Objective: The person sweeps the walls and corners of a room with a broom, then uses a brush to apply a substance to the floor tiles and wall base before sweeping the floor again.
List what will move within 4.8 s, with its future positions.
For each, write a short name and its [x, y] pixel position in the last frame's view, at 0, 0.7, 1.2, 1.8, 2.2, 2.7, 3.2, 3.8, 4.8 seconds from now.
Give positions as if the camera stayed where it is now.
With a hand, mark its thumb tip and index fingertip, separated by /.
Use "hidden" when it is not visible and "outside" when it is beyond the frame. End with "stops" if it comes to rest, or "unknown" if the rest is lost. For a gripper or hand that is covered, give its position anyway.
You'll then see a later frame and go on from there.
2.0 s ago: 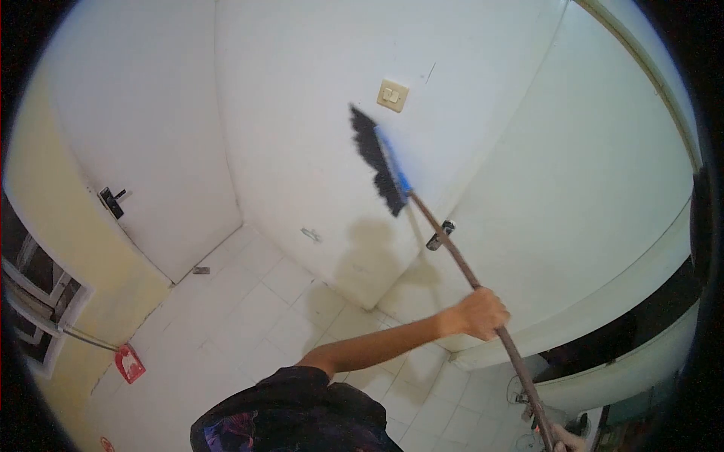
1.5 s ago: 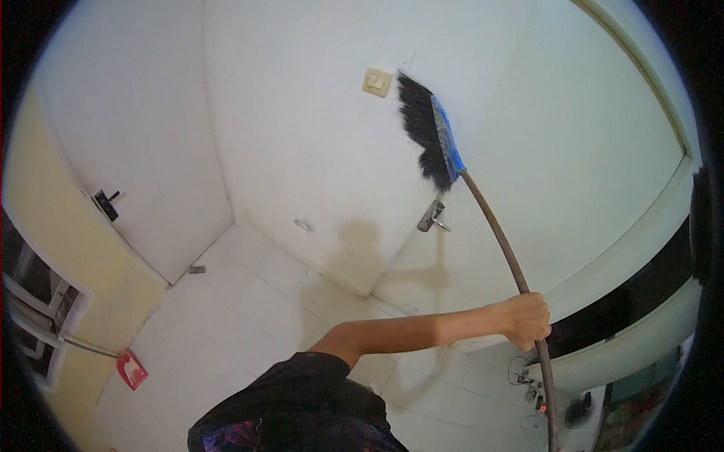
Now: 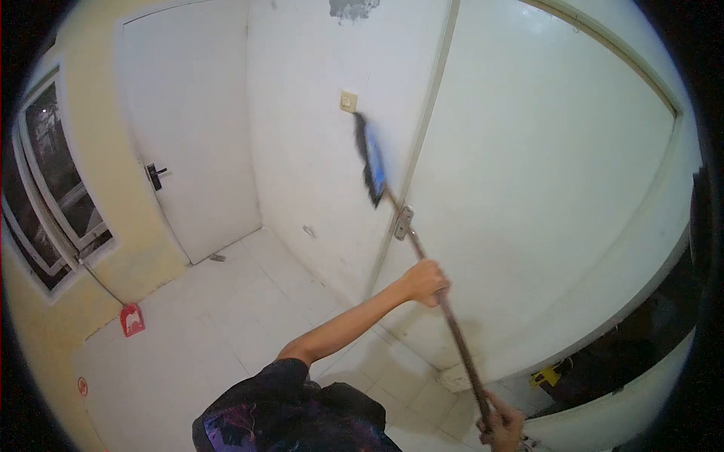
broom with blue head, black bristles and brown handle: [419, 250] [457, 181] [390, 123] [362, 62] [380, 42] [294, 53] [265, 54] [254, 72] hidden
left hand: [433, 297]/[435, 290] [468, 254]/[470, 246] [406, 178]/[405, 169] [397, 100]/[386, 100] [413, 98]/[410, 93] [321, 85]/[316, 83] [289, 82]/[286, 77] [277, 93]/[273, 90] unknown
right hand: [489, 411]/[488, 395] [505, 403]/[506, 382] [467, 298]/[461, 280] [412, 222]/[413, 208] [420, 236]/[423, 217] [296, 162]/[314, 159] [269, 127]/[286, 127] [261, 132]/[276, 135] unknown

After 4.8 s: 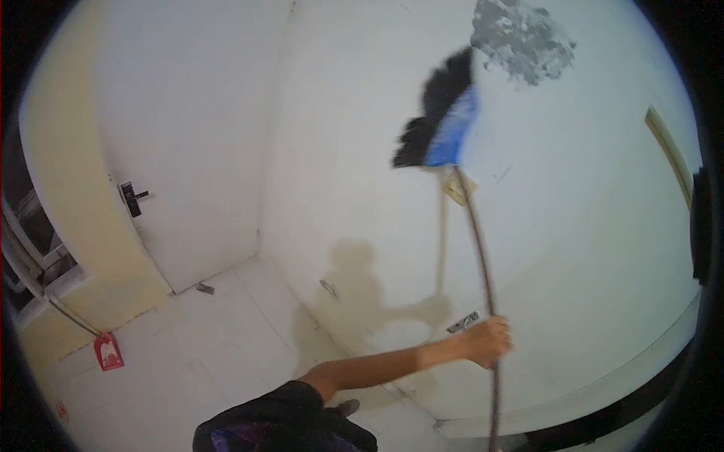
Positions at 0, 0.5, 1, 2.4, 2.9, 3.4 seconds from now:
broom with blue head, black bristles and brown handle: hidden [558, 225] [568, 267] [567, 282] [514, 349] [597, 304]

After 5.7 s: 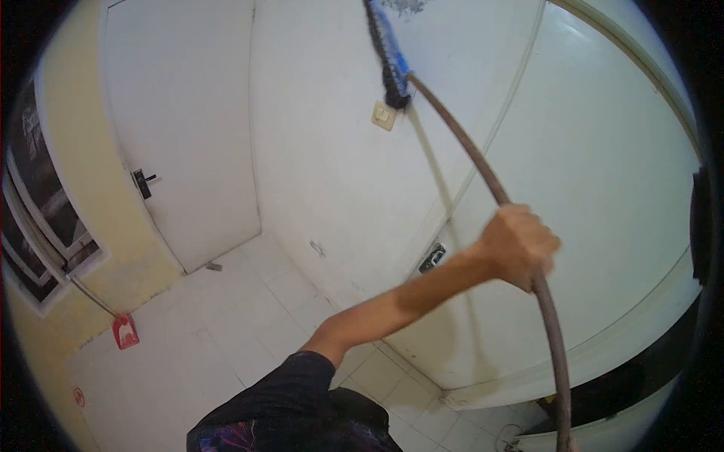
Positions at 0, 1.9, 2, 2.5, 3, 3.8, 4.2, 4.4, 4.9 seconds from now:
broom with blue head, black bristles and brown handle: [482, 166] [532, 193] [488, 165] [334, 208] [441, 91] [371, 209] [361, 224] [347, 259] [363, 113]
left hand: [541, 256]/[532, 252] [545, 285]/[545, 273] [517, 252]/[513, 240] [373, 248]/[365, 245] [483, 177]/[481, 163] [431, 266]/[425, 257] [408, 264]/[402, 257] [388, 282]/[384, 277] [423, 173]/[417, 159]
right hand: outside/[575, 438] outside/[561, 442] [538, 444]/[544, 418] [438, 380]/[438, 354] [530, 391]/[536, 358] [507, 408]/[512, 373] [465, 359]/[471, 343] [436, 355]/[436, 342] [494, 322]/[506, 289]

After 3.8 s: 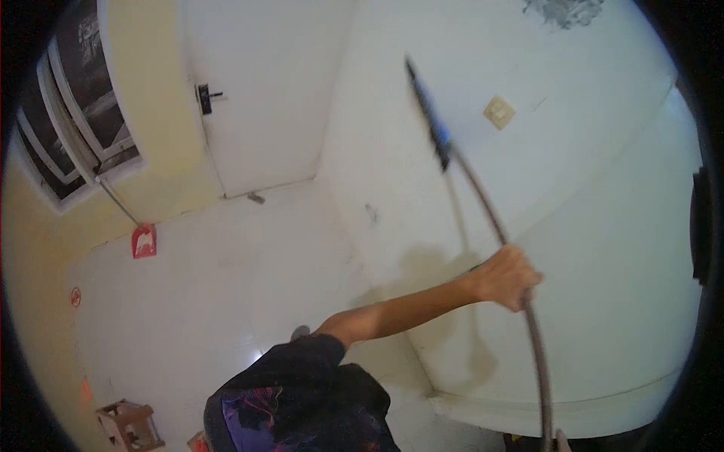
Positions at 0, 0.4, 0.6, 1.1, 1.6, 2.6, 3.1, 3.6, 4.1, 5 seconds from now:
broom with blue head, black bristles and brown handle: [493, 219] [461, 222] [429, 251] [517, 114] [403, 166] [381, 110] outside [363, 120] [374, 71] [469, 174]
left hand: [519, 294]/[518, 284] [486, 277]/[483, 268] [453, 284]/[451, 277] [548, 202]/[547, 185] [440, 210]/[437, 202] [418, 150]/[419, 141] [435, 29]/[432, 23] [398, 153]/[396, 145] [408, 101]/[406, 94] [486, 207]/[484, 206]
right hand: outside/[559, 424] [517, 395]/[522, 379] [492, 383]/[494, 368] [577, 382]/[589, 353] [482, 304]/[485, 288] [460, 186]/[459, 174] [471, 50]/[473, 42] [423, 151]/[423, 147] [429, 130]/[433, 119] [540, 289]/[533, 276]

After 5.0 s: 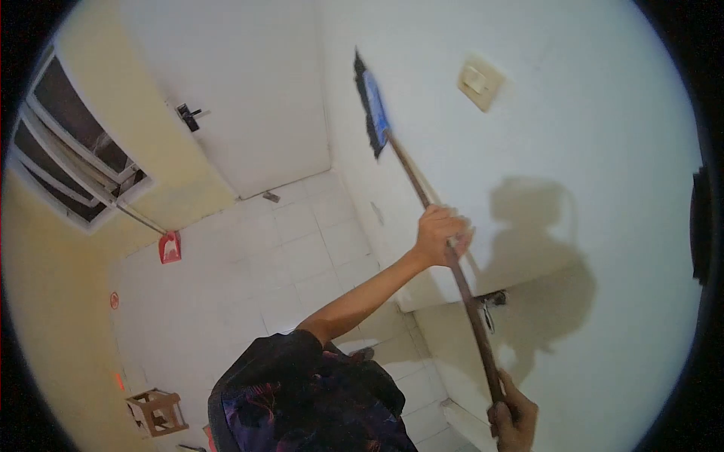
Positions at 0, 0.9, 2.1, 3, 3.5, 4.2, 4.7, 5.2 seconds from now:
broom with blue head, black bristles and brown handle: [421, 193] hidden [347, 292] [307, 207] [306, 178] [313, 144] [280, 65] [299, 110]

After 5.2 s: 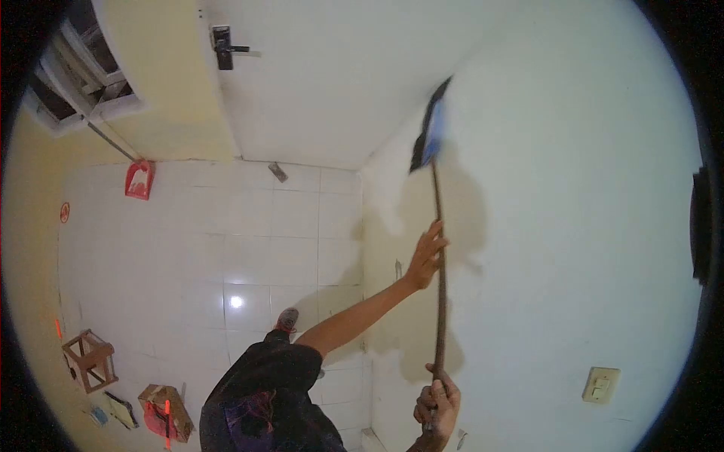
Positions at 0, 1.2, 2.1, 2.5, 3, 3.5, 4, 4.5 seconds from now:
broom with blue head, black bristles and brown handle: [439, 212] outside [319, 451] outside outside [267, 428] [249, 392] outside
left hand: [442, 258]/[448, 241] [273, 347]/[269, 343] [204, 371]/[199, 362] [217, 379]/[215, 370] [176, 365]/[174, 359] [192, 316]/[193, 314] [160, 336]/[157, 331] [232, 377]/[230, 370]
right hand: [436, 378]/[427, 369] outside outside outside outside outside [219, 407]/[220, 413] outside

